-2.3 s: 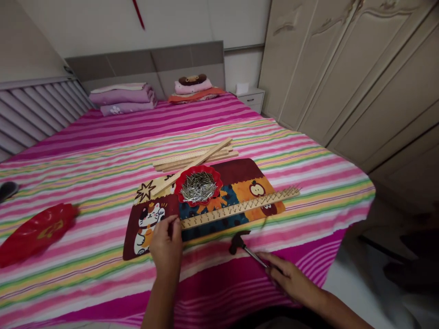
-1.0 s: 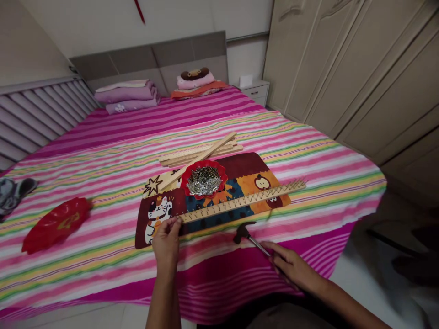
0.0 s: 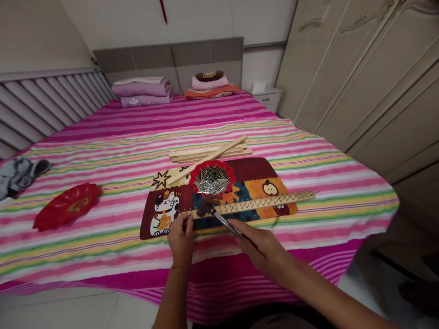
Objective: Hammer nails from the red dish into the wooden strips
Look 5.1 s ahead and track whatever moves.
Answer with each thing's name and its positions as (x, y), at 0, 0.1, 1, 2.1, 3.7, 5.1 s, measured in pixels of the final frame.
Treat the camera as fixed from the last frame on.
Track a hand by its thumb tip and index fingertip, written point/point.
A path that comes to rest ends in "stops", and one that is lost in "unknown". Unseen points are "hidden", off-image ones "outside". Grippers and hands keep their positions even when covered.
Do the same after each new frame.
claw hammer: (230, 227) (219, 221) (266, 252) (266, 253) hidden (269, 252)
left hand: (191, 217)/(190, 217) (190, 218)/(191, 217) (195, 189)/(195, 190) (175, 209)/(170, 209) (185, 220)/(187, 221) (189, 184)/(187, 184)
right hand: (239, 238)/(224, 222) (228, 232)/(211, 214) (276, 259)/(264, 249) (275, 260)/(265, 248) unknown

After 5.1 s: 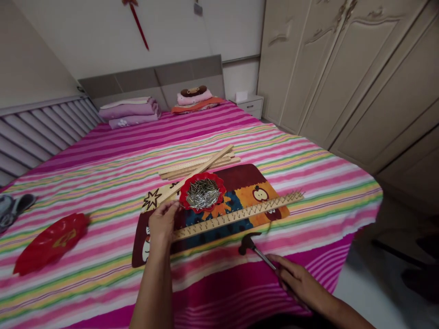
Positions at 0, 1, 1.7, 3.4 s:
claw hammer: (268, 261) (268, 263) (269, 263) (192, 248)
small metal nail: (178, 203) (166, 236) (171, 235) hidden
left hand: (178, 202)/(176, 202) (165, 240)/(162, 239) (172, 236)/(171, 236) (173, 240)/(176, 243)
right hand: (275, 268)/(265, 256) (276, 270)/(266, 255) (275, 271)/(265, 257) (198, 257)/(173, 243)

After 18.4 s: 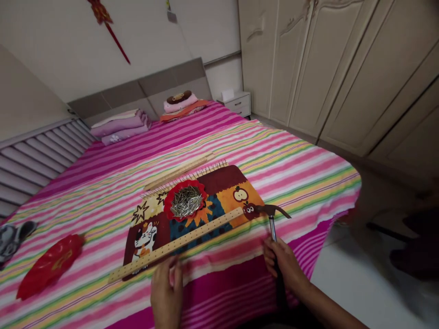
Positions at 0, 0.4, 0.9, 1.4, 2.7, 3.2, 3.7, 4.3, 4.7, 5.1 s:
claw hammer: (274, 239) (274, 234) (274, 234) (276, 234) (274, 234) (258, 218) (271, 226) (278, 230) (280, 233) (283, 233)
small metal nail: hidden hidden (184, 202) (196, 205) (236, 208) (237, 209) hidden hidden hidden hidden
small metal nail: hidden hidden hidden hidden hidden hidden hidden hidden (195, 200) (221, 208)
left hand: (179, 263)/(178, 257) (187, 206)/(187, 208) (186, 199)/(183, 201) (199, 206)/(194, 202) (237, 208)/(235, 209) (237, 209)/(239, 212) (221, 206)/(223, 204) (191, 202)/(191, 204) (198, 199)/(192, 197) (224, 209)/(220, 206)
right hand: (264, 239)/(268, 245) (264, 239)/(270, 245) (265, 238)/(271, 244) (268, 238)/(272, 243) (272, 236)/(273, 246) (262, 227)/(251, 209) (273, 229)/(267, 216) (278, 234)/(272, 220) (279, 235)/(272, 222) (283, 237)/(275, 223)

